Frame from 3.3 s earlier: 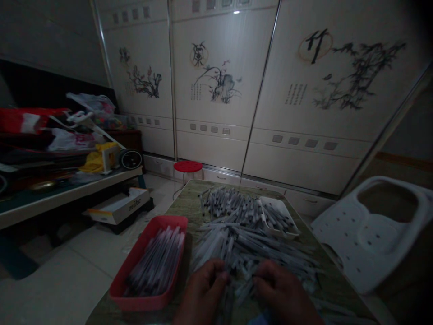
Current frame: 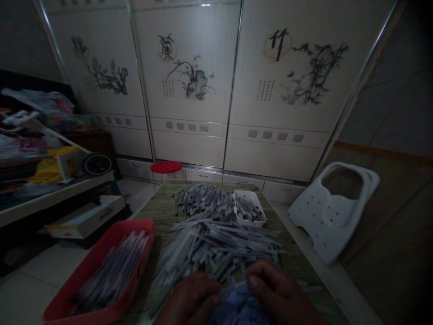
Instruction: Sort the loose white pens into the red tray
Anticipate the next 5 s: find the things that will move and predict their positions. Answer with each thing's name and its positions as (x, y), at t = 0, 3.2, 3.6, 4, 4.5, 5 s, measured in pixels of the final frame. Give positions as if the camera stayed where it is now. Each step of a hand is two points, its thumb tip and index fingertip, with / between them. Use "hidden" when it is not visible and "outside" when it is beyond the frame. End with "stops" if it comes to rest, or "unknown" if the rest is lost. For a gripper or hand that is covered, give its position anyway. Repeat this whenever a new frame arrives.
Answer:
translucent white pen: (231, 289) hidden hidden (254, 270) (257, 270) (255, 265)
left hand: (218, 300)/(223, 301) (237, 317)/(236, 307) (210, 281)/(214, 267) (191, 281)/(203, 274) (199, 278)/(206, 280) (209, 269)/(212, 271)

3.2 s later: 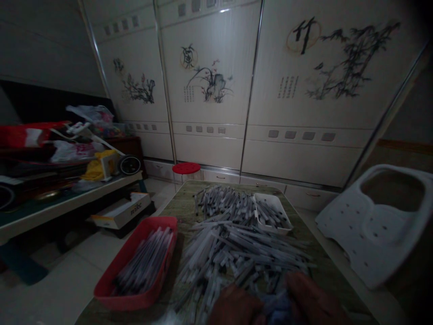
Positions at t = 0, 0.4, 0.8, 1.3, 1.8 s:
left hand: outside/(260, 316) (234, 285)/(237, 270) (214, 281)/(226, 276) (222, 280)/(228, 282) (233, 271)/(235, 274)

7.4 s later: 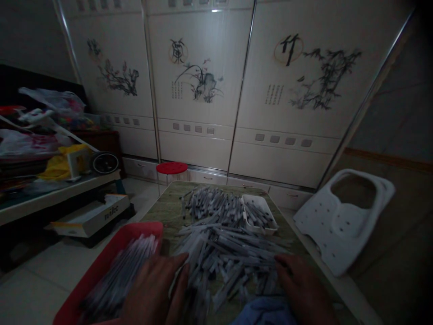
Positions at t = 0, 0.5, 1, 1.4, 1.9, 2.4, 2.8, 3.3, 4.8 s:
left hand: (185, 276)/(189, 260) (197, 280)/(201, 269) (199, 277)/(202, 270) (197, 276)/(201, 270) (197, 277)/(203, 271) (198, 274)/(200, 268) (201, 271)/(202, 270) (221, 295)/(225, 296) (225, 290)/(228, 290)
right hand: (282, 266)/(274, 261) (278, 268)/(269, 261) (264, 265)/(258, 258) (265, 268)/(259, 262) (268, 267)/(263, 263) (268, 265)/(264, 260) (270, 271)/(264, 270) (273, 276)/(269, 281) (281, 276)/(277, 285)

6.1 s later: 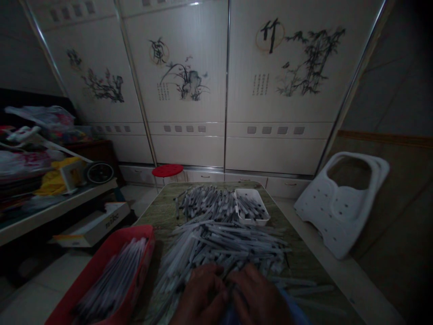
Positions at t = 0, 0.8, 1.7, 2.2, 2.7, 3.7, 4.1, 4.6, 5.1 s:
translucent white pen: hidden (256, 261) (233, 280) (213, 272) (234, 291) (240, 293) (223, 274) (187, 255) (182, 254)
left hand: (222, 290)/(223, 296) (206, 282)/(212, 280) (224, 288)/(220, 296) (211, 267)/(217, 269) (229, 292)/(235, 300) (237, 302)/(242, 312) (219, 279)/(223, 286) (187, 259)/(188, 257) (183, 261)/(183, 258)
right hand: (241, 291)/(227, 283) (268, 251)/(260, 252) (251, 273)/(243, 270) (252, 265)/(243, 262) (288, 251)/(277, 262) (261, 263)/(250, 262) (262, 264)/(256, 268) (254, 270)/(245, 269) (242, 275)/(231, 274)

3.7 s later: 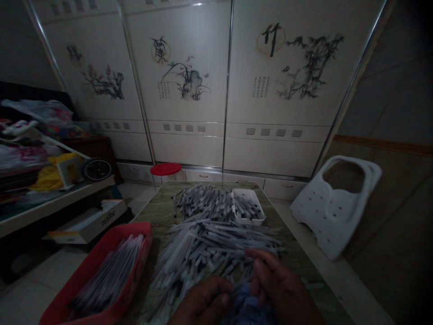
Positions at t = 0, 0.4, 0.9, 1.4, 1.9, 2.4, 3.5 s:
translucent white pen: (234, 288) (218, 270) (184, 252) (179, 250) (175, 251) (174, 252) (171, 251)
left hand: (232, 296)/(236, 306) (215, 274)/(218, 281) (185, 255)/(186, 254) (180, 257)/(181, 254) (176, 256)/(175, 254) (174, 258)/(174, 256) (172, 257)/(171, 256)
right hand: (255, 259)/(245, 259) (256, 261)/(250, 265) (248, 267)/(240, 266) (237, 272)/(227, 271) (222, 278)/(208, 271) (216, 275)/(203, 273) (207, 276)/(204, 275)

